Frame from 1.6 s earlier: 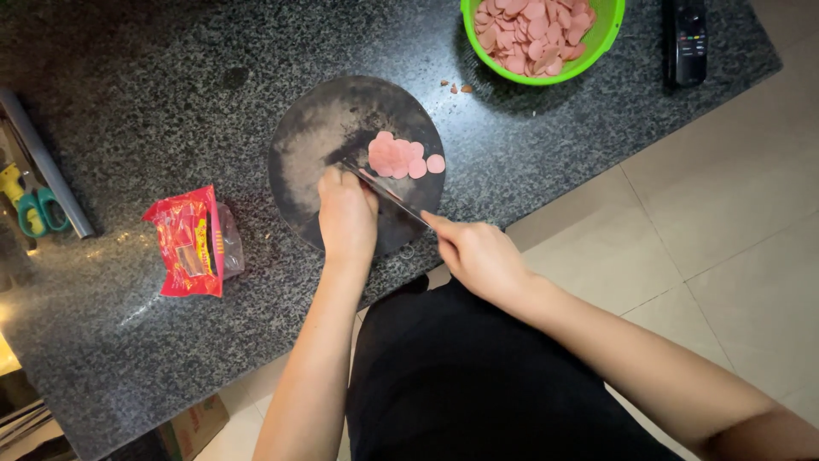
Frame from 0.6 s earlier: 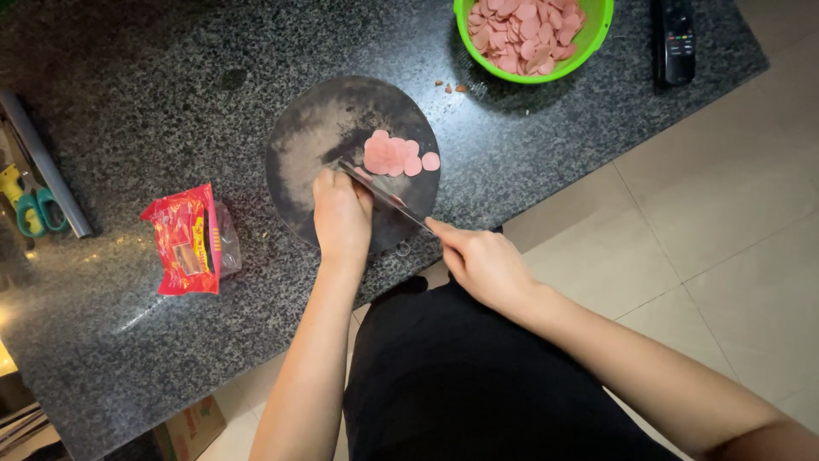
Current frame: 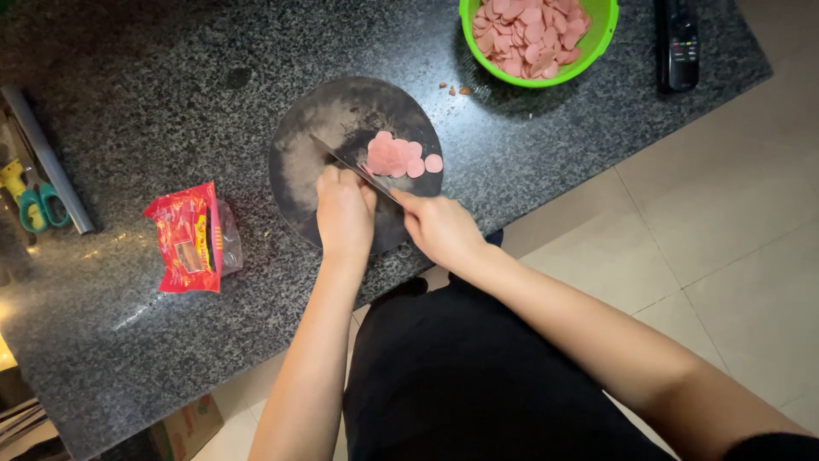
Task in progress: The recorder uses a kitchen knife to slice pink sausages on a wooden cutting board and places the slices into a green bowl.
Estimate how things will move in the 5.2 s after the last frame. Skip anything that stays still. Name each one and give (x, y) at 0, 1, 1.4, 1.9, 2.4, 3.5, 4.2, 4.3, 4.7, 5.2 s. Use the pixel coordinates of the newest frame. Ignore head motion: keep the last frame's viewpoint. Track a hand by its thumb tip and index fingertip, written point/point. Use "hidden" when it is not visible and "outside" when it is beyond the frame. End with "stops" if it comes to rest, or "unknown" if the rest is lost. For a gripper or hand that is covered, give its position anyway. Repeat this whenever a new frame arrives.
kitchen knife with wooden handle: (380, 188) (413, 200) (410, 91) (380, 84) stops
orange checkered cloth: hidden outside outside outside outside (731, 144) (805, 177) (782, 161) (779, 156) (802, 183)
left hand: (366, 186)/(360, 179) (385, 172)/(388, 155) (345, 158)/(330, 154) (343, 137)/(345, 169) (318, 145)/(322, 158) (707, 139)/(695, 163) (717, 131)/(764, 74) (657, 78)/(698, 57) (628, 122)/(651, 127) (667, 131)/(649, 136)
right hand: (408, 213)/(392, 190) (426, 222)/(411, 204) (434, 125)/(431, 102) (425, 1)/outside outside (778, 87)/(717, 96) outside/(818, 87) outside/(814, 96) outside outside

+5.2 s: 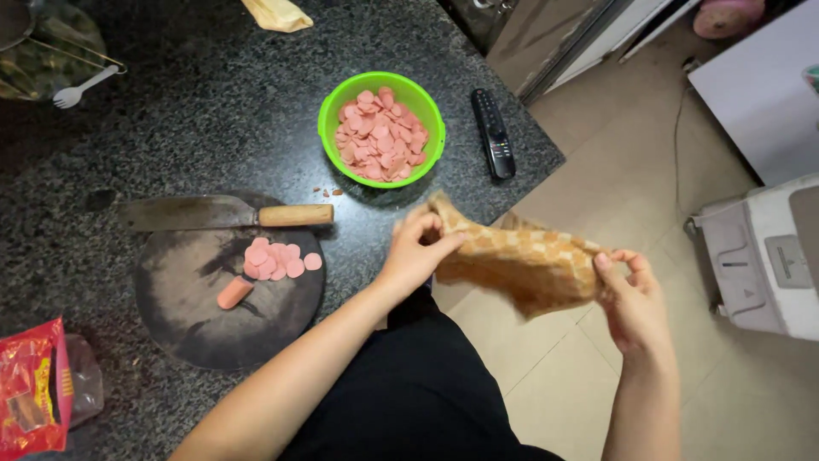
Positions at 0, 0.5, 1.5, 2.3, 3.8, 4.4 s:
orange checkered cloth: (522, 262) (512, 260) (476, 188) (460, 209) (362, 4) (362, 4)
crumpled cream plastic bag: (276, 14) (276, 14) (276, 14) (276, 14) (268, 34) outside
left hand: (458, 234)/(449, 238) (426, 225)/(439, 185) (476, 224)/(451, 180) (417, 197)/(410, 171) (230, 248)/(226, 229) (248, 233)/(246, 214)
right hand: (605, 259)/(611, 257) (590, 286)/(598, 251) (502, 246)/(475, 218) (478, 216)/(471, 199) (251, 33)/outside outside

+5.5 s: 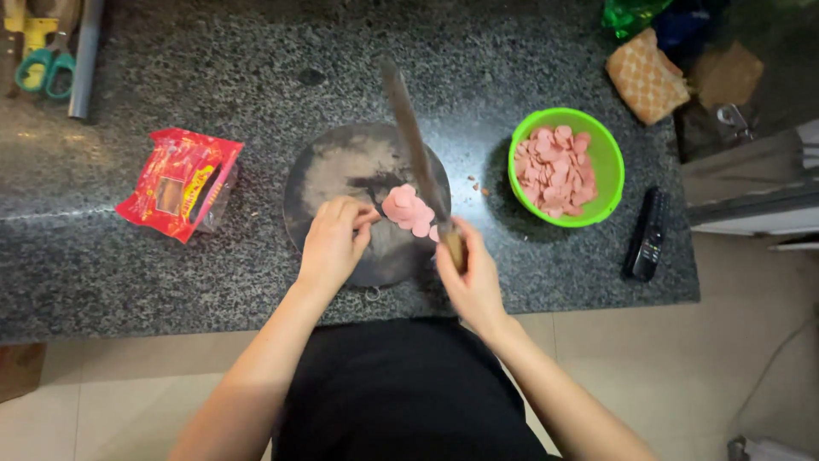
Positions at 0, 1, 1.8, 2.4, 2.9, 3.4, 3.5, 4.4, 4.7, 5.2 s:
kitchen knife with wooden handle: (429, 186) (461, 279) (551, 244) (589, 258) (552, 251) (428, 207) (420, 213) (430, 239) (427, 235) (422, 236)
pink sausage piece: (365, 215) (355, 229) (355, 229) (355, 229) (368, 212) (380, 196) (379, 192) hidden hidden hidden
pile of pink sausage slices: (409, 211) (415, 210) (561, 152) (539, 179) stops
left hand: (366, 228)/(366, 213) (441, 231)/(398, 192) (590, 196)/(587, 145) (615, 256)/(624, 208) (417, 218)/(413, 187) (385, 210)/(378, 187) (385, 206)/(379, 180) (381, 196)/(376, 203) (377, 195)/(374, 197) (377, 199)/(376, 196)
right hand: (440, 251)/(456, 218) (474, 303)/(474, 286) (549, 270)/(552, 252) (581, 284)/(579, 271) (533, 283)/(544, 283) (435, 236)/(435, 205) (431, 239)/(430, 212) (458, 277)/(450, 245) (460, 274)/(450, 243) (451, 272)/(439, 239)

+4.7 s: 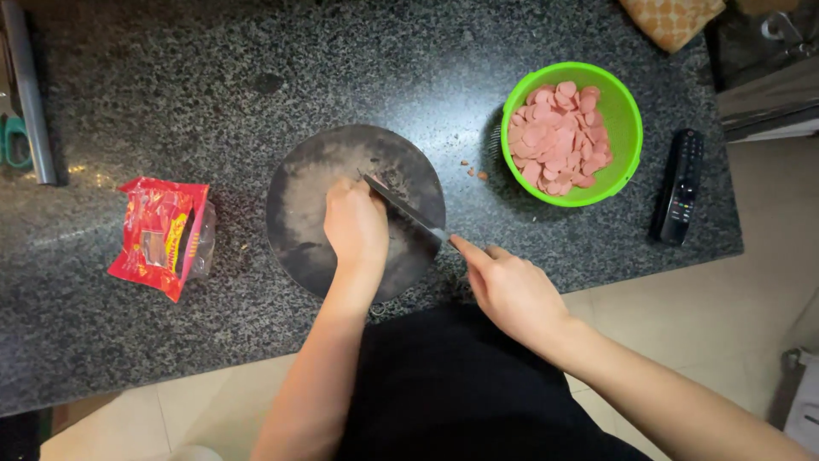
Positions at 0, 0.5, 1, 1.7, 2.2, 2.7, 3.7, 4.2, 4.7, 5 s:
kitchen knife with wooden handle: (430, 230) (425, 231) (399, 206) (433, 233) (430, 238) (407, 215) (426, 237) (420, 233) (380, 198) (410, 218)
right hand: (471, 270)/(456, 236) (462, 267)/(444, 233) (423, 236)/(409, 207) (467, 267)/(454, 239) (470, 275)/(455, 243) (433, 246)/(419, 215) (459, 269)/(446, 239) (450, 265)/(437, 233) (403, 223)/(390, 194) (436, 246)/(423, 218)

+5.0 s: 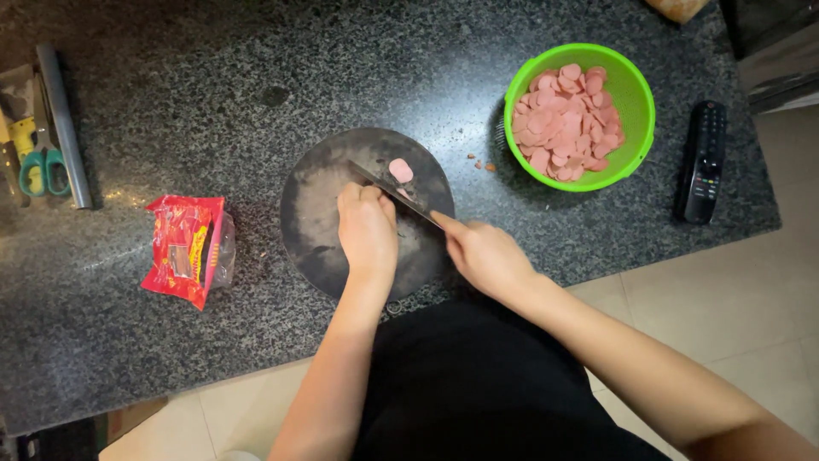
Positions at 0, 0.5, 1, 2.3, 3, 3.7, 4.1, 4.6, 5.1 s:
kitchen knife with wooden handle: (422, 214) (441, 229) (398, 199) (406, 203) (442, 216) (472, 257) (530, 245) (507, 199) (507, 199)
few pink sausage slices: (401, 170) (401, 170) (401, 170) (401, 170) (401, 170) (401, 170) (412, 173) (421, 172) (476, 157)
left hand: (385, 199)/(381, 193) (385, 200)/(380, 199) (386, 202)/(383, 191) (386, 197)/(380, 194) (390, 202)/(380, 198) (398, 167)/(387, 171) (419, 184)/(407, 155) (425, 177)/(421, 170) (471, 156)/(472, 156)
right hand: (450, 239)/(435, 213) (478, 264)/(462, 232) (424, 224)/(410, 199) (435, 229)/(420, 205) (459, 243)/(449, 210) (491, 282)/(485, 257) (534, 272)/(546, 246) (562, 221)/(562, 207) (695, 172)/(726, 150)

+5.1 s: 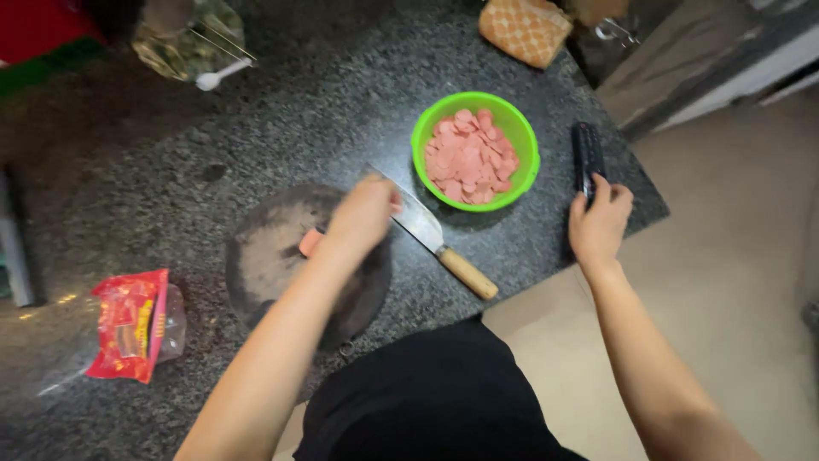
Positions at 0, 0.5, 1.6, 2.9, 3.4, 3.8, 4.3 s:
kitchen knife with wooden handle: (430, 236) (430, 236) (430, 236) (430, 236) (430, 236) (414, 239) (413, 236)
pink sausage piece: (311, 242) (311, 242) (311, 242) (365, 220) (371, 241) (322, 247) (314, 244)
few pink sausage slices: (395, 205) (460, 143) stops
left hand: (391, 205)/(392, 205) (463, 157)/(463, 161) (298, 256)/(269, 230) (374, 231)/(363, 215) (379, 256)/(372, 239) (324, 250)/(316, 247) (321, 247)/(313, 236)
right hand: (580, 195)/(597, 175) (583, 193)/(599, 180) (583, 191)/(597, 180) (574, 188)/(596, 171) (579, 188)/(607, 166) (434, 272)/(428, 253) (426, 261)/(427, 222)

